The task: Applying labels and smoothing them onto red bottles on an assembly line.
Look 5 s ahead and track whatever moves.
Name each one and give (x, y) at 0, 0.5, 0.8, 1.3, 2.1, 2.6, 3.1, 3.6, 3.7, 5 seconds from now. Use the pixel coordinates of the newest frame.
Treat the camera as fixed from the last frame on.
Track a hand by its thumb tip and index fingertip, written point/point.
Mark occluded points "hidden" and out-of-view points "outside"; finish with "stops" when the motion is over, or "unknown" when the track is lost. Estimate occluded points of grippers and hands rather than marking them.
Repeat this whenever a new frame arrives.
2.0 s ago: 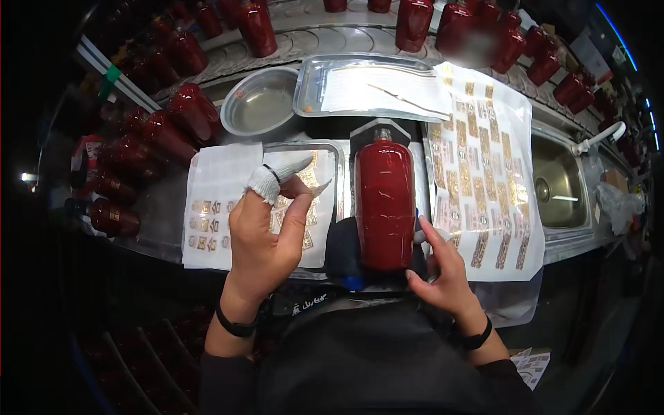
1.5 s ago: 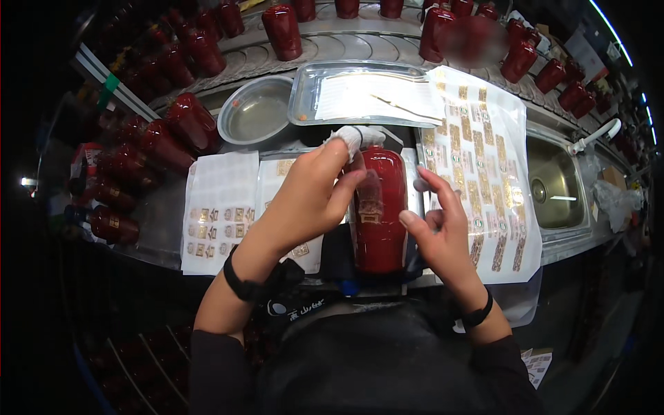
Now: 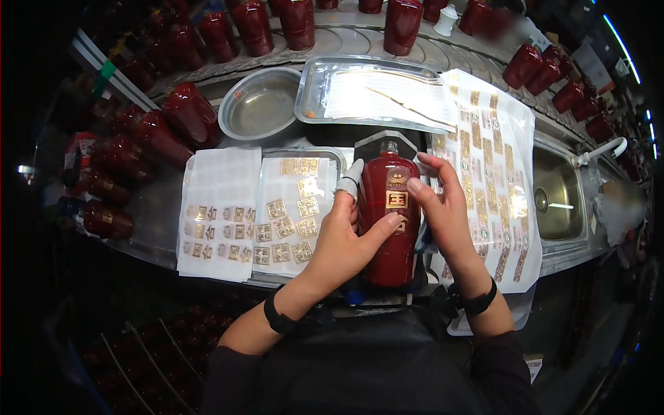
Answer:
gold character label decal: (396, 199) (412, 186) (416, 184) (417, 191) (399, 204) stops
left hand: (395, 220)/(367, 174) (406, 214)/(376, 186) (407, 215)/(377, 192) (404, 214)/(378, 191) (399, 222)/(369, 178) (396, 222)/(369, 183) (395, 221)/(370, 184) (393, 221)/(368, 182) (397, 225)/(370, 188) (391, 219)/(369, 180)
right hand: (413, 182)/(423, 159) (422, 155)/(415, 152) (429, 160)/(423, 151) (437, 173)/(430, 159) (407, 209)/(425, 174) (408, 186)/(415, 163) (407, 182)/(413, 164) (415, 185)/(416, 163) (411, 188)/(416, 164) (408, 185)/(414, 164)

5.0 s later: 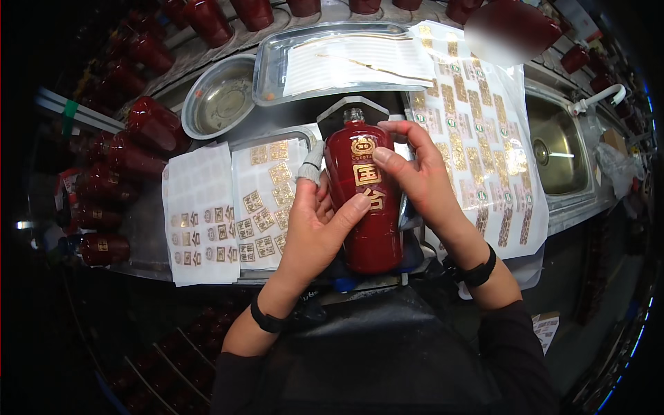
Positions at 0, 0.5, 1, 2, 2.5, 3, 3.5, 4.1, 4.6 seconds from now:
dark blue squeegee card: (407, 214) (406, 213) (406, 212) (402, 206) (406, 206) (405, 211) (405, 210) (429, 147) (394, 111)
left hand: (363, 196)/(335, 154) (366, 196)/(334, 155) (368, 199)/(337, 161) (375, 200)/(343, 172) (375, 201)/(345, 174) (375, 202)/(345, 176) (374, 196)/(343, 166) (373, 174)/(347, 159) (372, 189)/(344, 175)
right hand: (378, 153)/(384, 128) (375, 156)/(384, 129) (378, 152)/(384, 128) (370, 144)/(379, 131) (378, 142)/(383, 127) (375, 146)/(381, 131) (371, 153)/(379, 130) (437, 122)/(423, 120) (388, 114)/(391, 92)

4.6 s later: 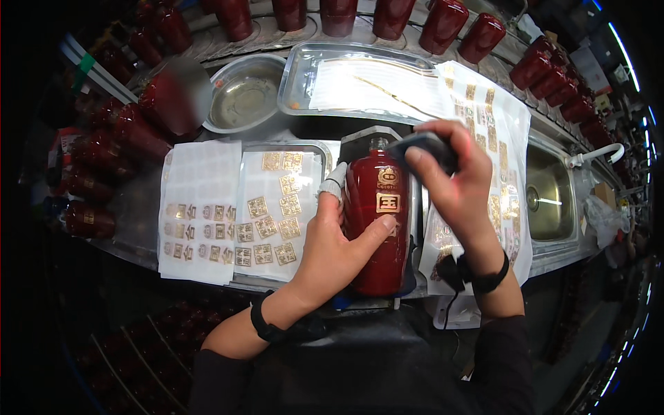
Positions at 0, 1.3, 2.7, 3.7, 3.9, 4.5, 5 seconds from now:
dark blue squeegee card: (423, 151) (407, 238) (420, 260) hidden hidden hidden (428, 236)
left hand: (389, 218)/(361, 199) (372, 215)/(357, 184) (383, 252)/(388, 212) (375, 217)/(395, 190) (384, 223)/(397, 202) (388, 249)/(400, 228) (375, 238)/(389, 210)
right hand: (418, 153)/(424, 133) (422, 251)/(414, 238) (428, 224)/(429, 216) (413, 250)/(410, 232) (430, 245)/(430, 223) (437, 254)/(434, 235) (430, 227)/(444, 204)

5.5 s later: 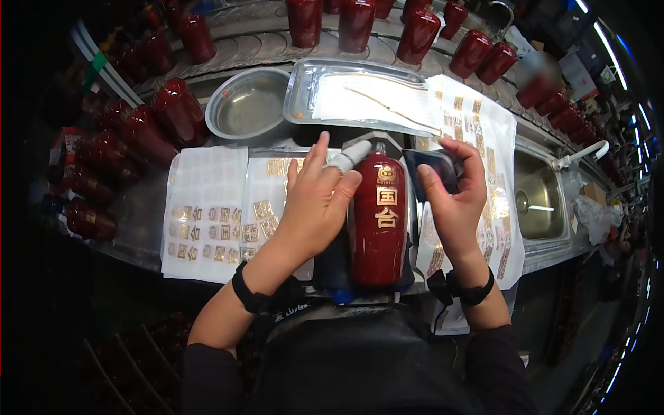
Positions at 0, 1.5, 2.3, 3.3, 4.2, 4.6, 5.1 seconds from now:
left hand: (359, 185)/(352, 172) (158, 327)/(150, 315) (130, 239)/(133, 244) (139, 246)/(140, 250) (153, 256)/(150, 255) (150, 249)/(157, 254) (157, 245)/(160, 253)
right hand: (424, 170)/(435, 151) (439, 190)/(434, 179) (408, 179)/(401, 160) (192, 162)/(185, 161) (181, 149)/(183, 150) (213, 179)/(210, 176) (185, 204)/(184, 200)

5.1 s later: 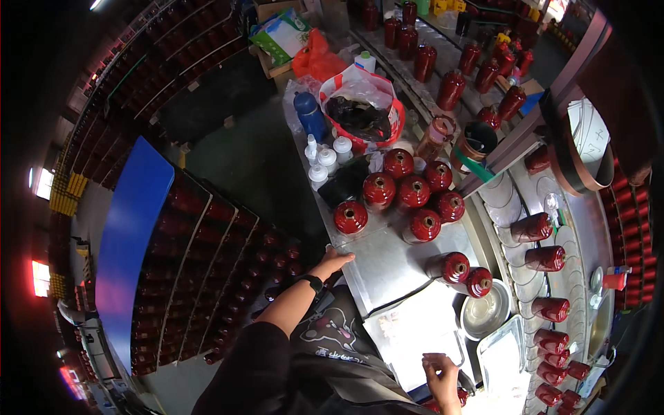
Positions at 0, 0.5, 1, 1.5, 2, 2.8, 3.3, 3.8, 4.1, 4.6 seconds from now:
left hand: (355, 257)/(345, 248) (356, 258)/(345, 251) (289, 218)/(286, 219) (269, 216)/(268, 219) (258, 194)/(257, 200) (244, 166)/(243, 169) (221, 140)/(222, 144) (194, 128)/(195, 133) (189, 126)/(189, 130) (158, 153)/(159, 154)
right hand: (427, 364)/(428, 357) (422, 350)/(423, 345) (350, 241)/(350, 237) (330, 175)/(328, 171) (336, 149)/(336, 147) (292, 92)/(293, 92) (258, 58)/(259, 59) (208, 53)/(210, 56) (200, 60)/(201, 62) (178, 94)/(181, 96)

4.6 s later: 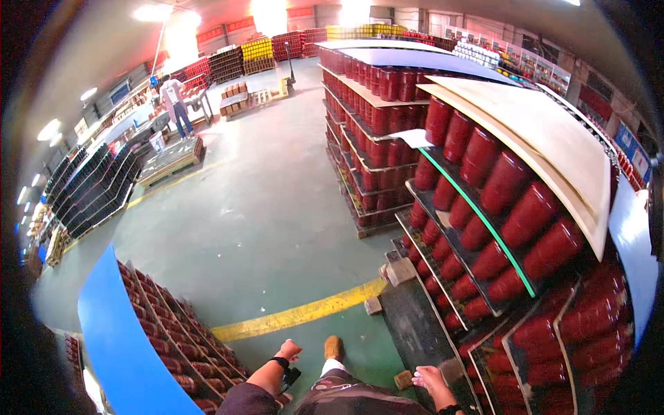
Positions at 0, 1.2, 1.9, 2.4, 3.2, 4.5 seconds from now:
black pallet board with wooden feet: (423, 337) (423, 337) (423, 337) (440, 353) (416, 396) outside
left hand: (300, 349)/(298, 350) (356, 248)/(358, 244) (341, 218)/(343, 217) (393, 269)/(409, 260) (360, 340)/(368, 338) outside
right hand: (419, 368)/(418, 369) (385, 291)/(398, 287) (404, 262)/(400, 264) (378, 274)/(381, 282) (316, 316)/(321, 321) (268, 364)/(266, 360)

